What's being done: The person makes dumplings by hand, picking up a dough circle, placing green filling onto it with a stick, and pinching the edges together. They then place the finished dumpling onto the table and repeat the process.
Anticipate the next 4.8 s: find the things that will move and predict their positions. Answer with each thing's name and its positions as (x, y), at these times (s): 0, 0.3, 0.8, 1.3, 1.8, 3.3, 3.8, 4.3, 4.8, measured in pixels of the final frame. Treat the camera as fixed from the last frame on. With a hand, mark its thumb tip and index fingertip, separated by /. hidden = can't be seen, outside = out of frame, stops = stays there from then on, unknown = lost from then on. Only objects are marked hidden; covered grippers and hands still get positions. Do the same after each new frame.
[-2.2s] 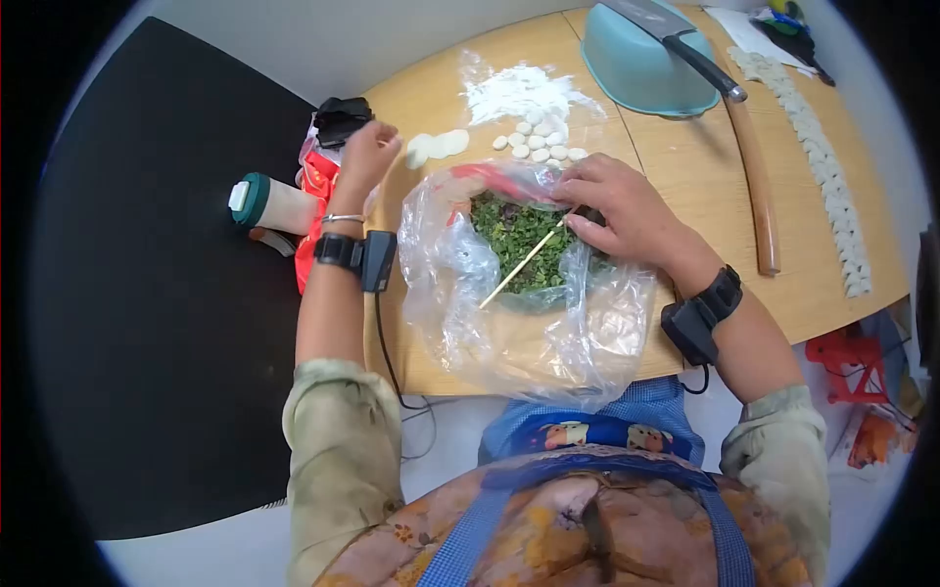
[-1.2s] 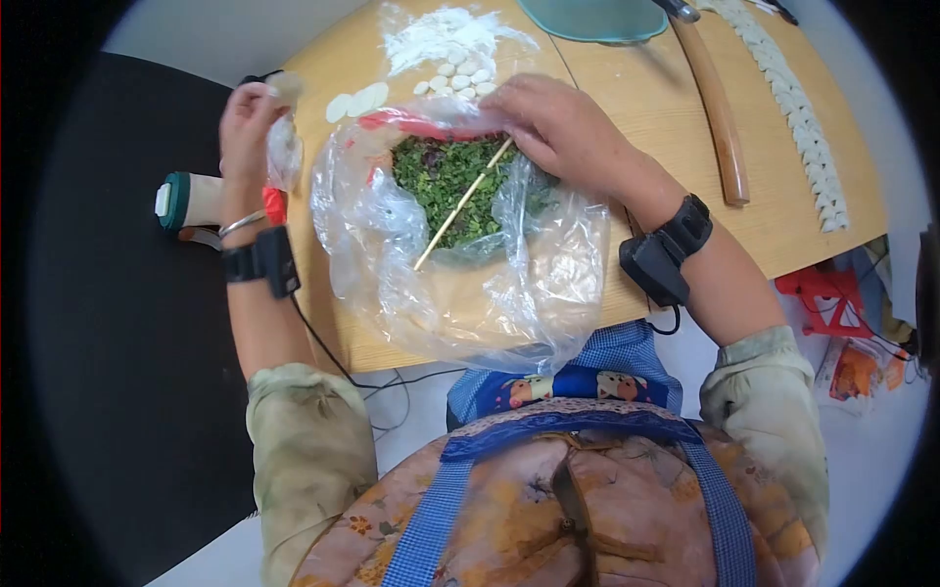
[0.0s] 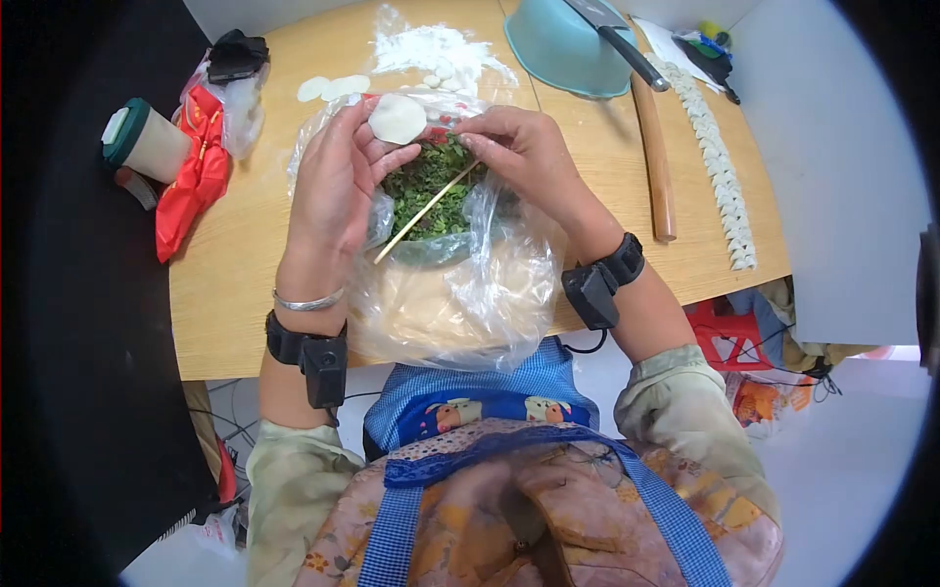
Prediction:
round dough wrapper (dumpling): (397, 119) (406, 124) (411, 131) (439, 166) (437, 154) (432, 154) (450, 156) (458, 139) (463, 146)
left hand: (355, 102)/(390, 99) (367, 104)/(402, 103) (373, 106)/(405, 107) (428, 139)/(443, 134) (420, 137)/(437, 135) (414, 125)/(440, 128) (439, 143)/(456, 136) (449, 149)/(461, 129) (445, 153)/(458, 135)
right hand: (465, 142)/(457, 131) (461, 136)/(454, 131) (463, 128)/(457, 126) (452, 157)/(449, 145) (467, 153)/(457, 135) (459, 171)/(456, 154) (468, 159)/(467, 140) (478, 158)/(493, 130) (475, 175)/(495, 158)

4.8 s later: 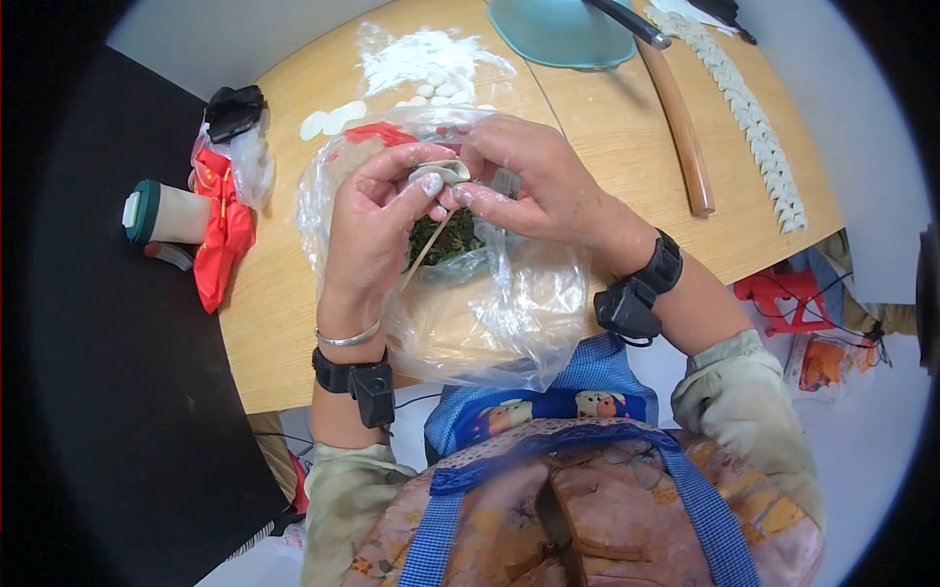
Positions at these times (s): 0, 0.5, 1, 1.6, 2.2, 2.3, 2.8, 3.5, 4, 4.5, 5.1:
left hand: (432, 179)/(443, 154) (433, 179)/(442, 147) (436, 182)/(446, 156) (438, 182)/(445, 156) (442, 183)/(446, 162) (447, 186)/(450, 165) (447, 186)/(448, 164) (441, 182)/(430, 158) (446, 182)/(441, 162) stops
right hand: (466, 197)/(485, 172) (463, 200)/(476, 160) (463, 195)/(483, 178) (462, 201)/(487, 177) (461, 196)/(486, 177) (460, 195)/(479, 177) (466, 192)/(482, 177) (465, 181)/(474, 163) (473, 175)/(475, 156) stops

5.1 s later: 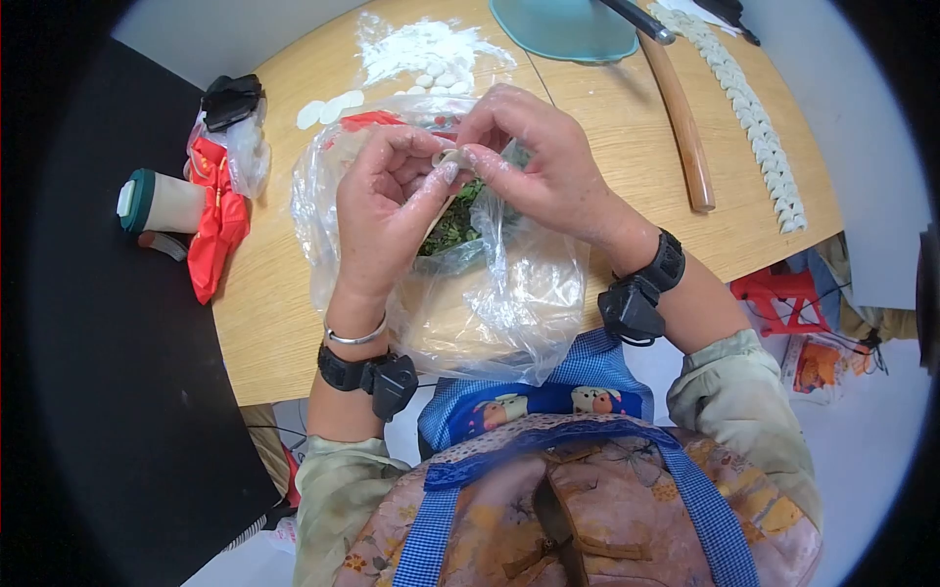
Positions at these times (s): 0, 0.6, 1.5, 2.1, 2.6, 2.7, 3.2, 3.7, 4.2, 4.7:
round dough wrapper (dumpling): (452, 157) (456, 155) (471, 146) (480, 147) (477, 153) (477, 156) (471, 154) (476, 165) (468, 171) (465, 170)
left hand: (450, 170)/(435, 144) (451, 171)/(443, 145) (450, 165)/(435, 139) (453, 171)/(450, 173) (437, 162)/(441, 188) (439, 163)/(442, 186) (446, 168)/(446, 175) (449, 164)/(437, 186) stops
right hand: (471, 159)/(471, 145) (471, 154)/(471, 143) (464, 155)/(459, 139) (468, 153)/(460, 141) (464, 162)/(456, 149) (462, 167)/(454, 153) (466, 164)/(459, 148) (464, 182)/(454, 163) (467, 190)/(457, 165) (464, 190)/(457, 165)

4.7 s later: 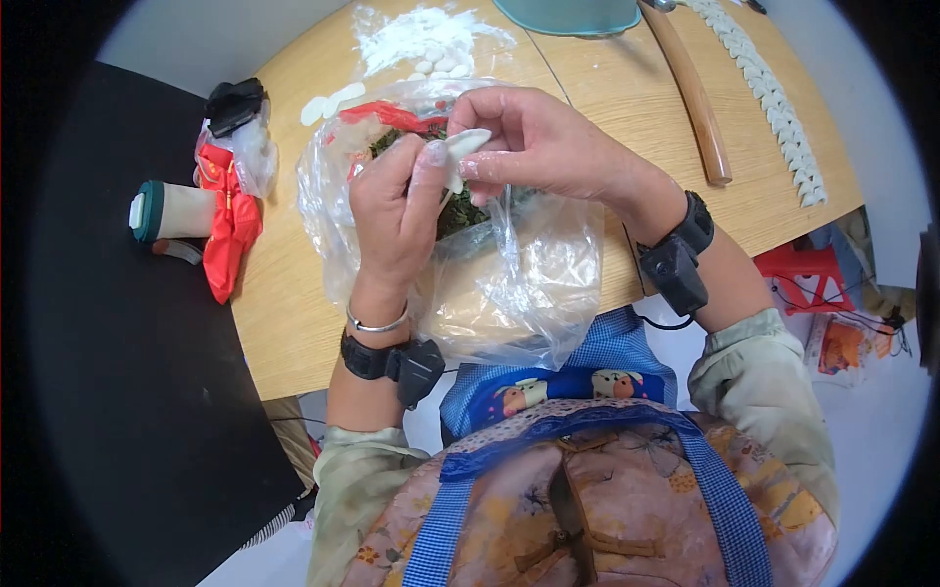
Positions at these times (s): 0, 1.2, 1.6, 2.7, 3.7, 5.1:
round dough wrapper (dumpling): (463, 153) (468, 182) (467, 169) (464, 147) (451, 136) (448, 122)
left hand: (439, 149)/(435, 175) (446, 149)/(440, 181) (444, 149)/(444, 176) (440, 146)/(449, 177) (424, 138)/(432, 167) (408, 135)/(428, 168)
right hand: (461, 173)/(454, 149) (458, 190)/(466, 194) (458, 175)/(464, 181) (458, 151)/(451, 145) (465, 155)/(455, 119) (470, 138)/(463, 110)

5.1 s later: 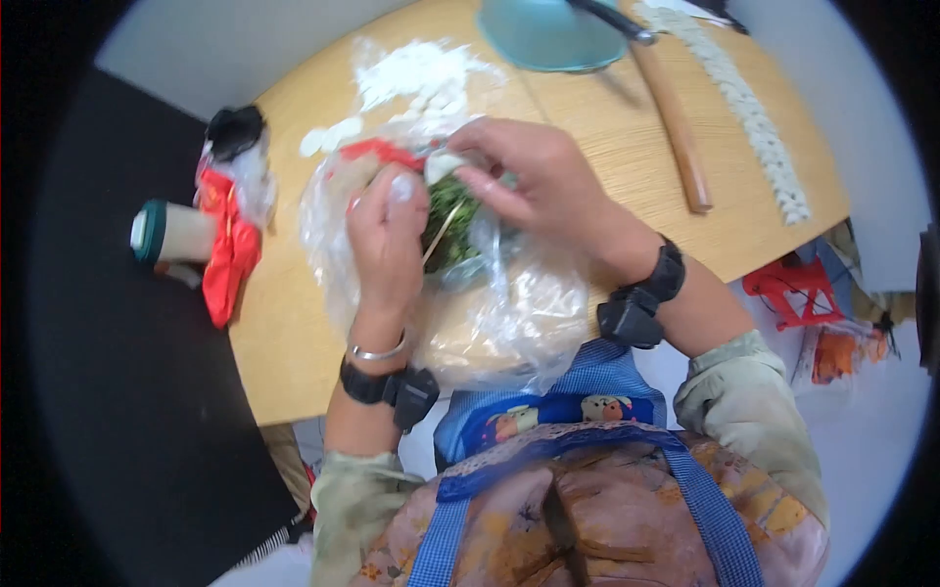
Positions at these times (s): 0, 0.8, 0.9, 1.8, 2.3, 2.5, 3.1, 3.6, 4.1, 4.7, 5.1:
round dough wrapper (dumpling): (442, 164) (674, 33) (672, 32) (686, 28) hidden hidden hidden hidden hidden hidden hidden
round dough wrapper: (313, 141) (313, 141) (313, 141) (313, 141) (313, 141) (313, 141) (313, 141) (313, 141) (310, 141) (314, 142) (286, 129)
left hand: (405, 176)/(423, 206) (413, 174)/(432, 204) (414, 174)/(435, 203) (423, 173)/(439, 202) (435, 183)/(447, 206) (447, 190)/(456, 214) (414, 166)/(409, 195) (269, 113)/(273, 121) (300, 127)/(297, 123) (308, 140)/(305, 134) (288, 117)/(289, 115)
right hand: (462, 179)/(455, 153) (679, 36)/(680, 30) (678, 36)/(677, 30) (698, 32)/(694, 26) (715, 42)/(713, 39) (642, 102)/(641, 96) (584, 150)/(585, 147) (579, 147)/(583, 148) (566, 145)/(572, 142) stops

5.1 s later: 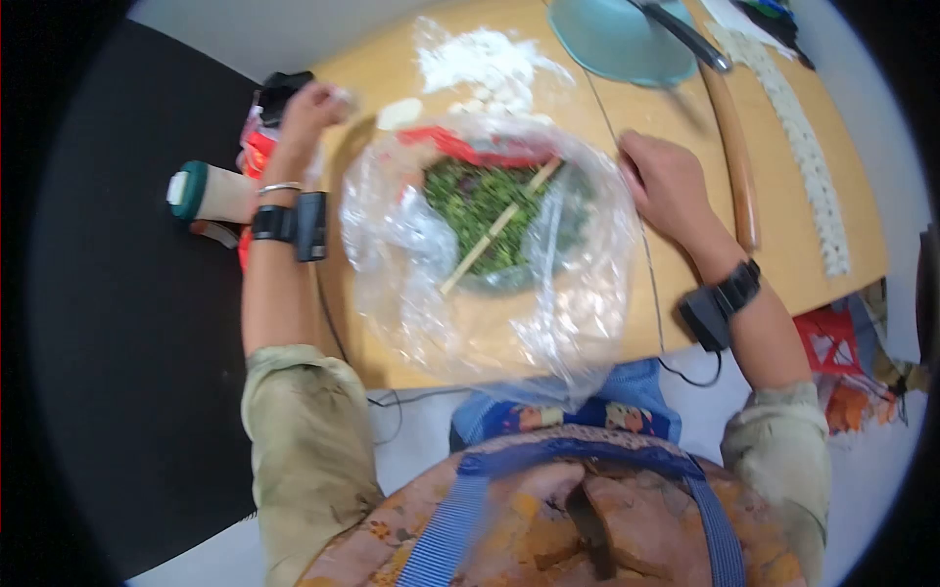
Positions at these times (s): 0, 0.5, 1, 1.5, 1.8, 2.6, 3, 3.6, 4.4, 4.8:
round dough wrapper: (342, 103) (441, 140) (430, 147) (420, 145) (412, 144) (437, 150) (452, 155) (480, 180) (477, 175) (475, 172)
left hand: (346, 91)/(346, 89) (414, 131)/(437, 119) (417, 141)/(433, 133) (408, 137)/(427, 129) (393, 132)/(414, 128) (425, 152)/(446, 131) (427, 148)/(460, 133) (469, 162)/(493, 148) (470, 165)/(491, 143) (464, 153)/(485, 136)
right hand: (625, 163)/(632, 158) (623, 117)/(628, 110) (512, 152)/(494, 143) (529, 156)/(516, 151) (521, 155)/(516, 149) (502, 182)/(506, 167) (501, 140)/(499, 137) (485, 175)/(479, 160) (488, 174)/(485, 160) (492, 173)/(488, 155)

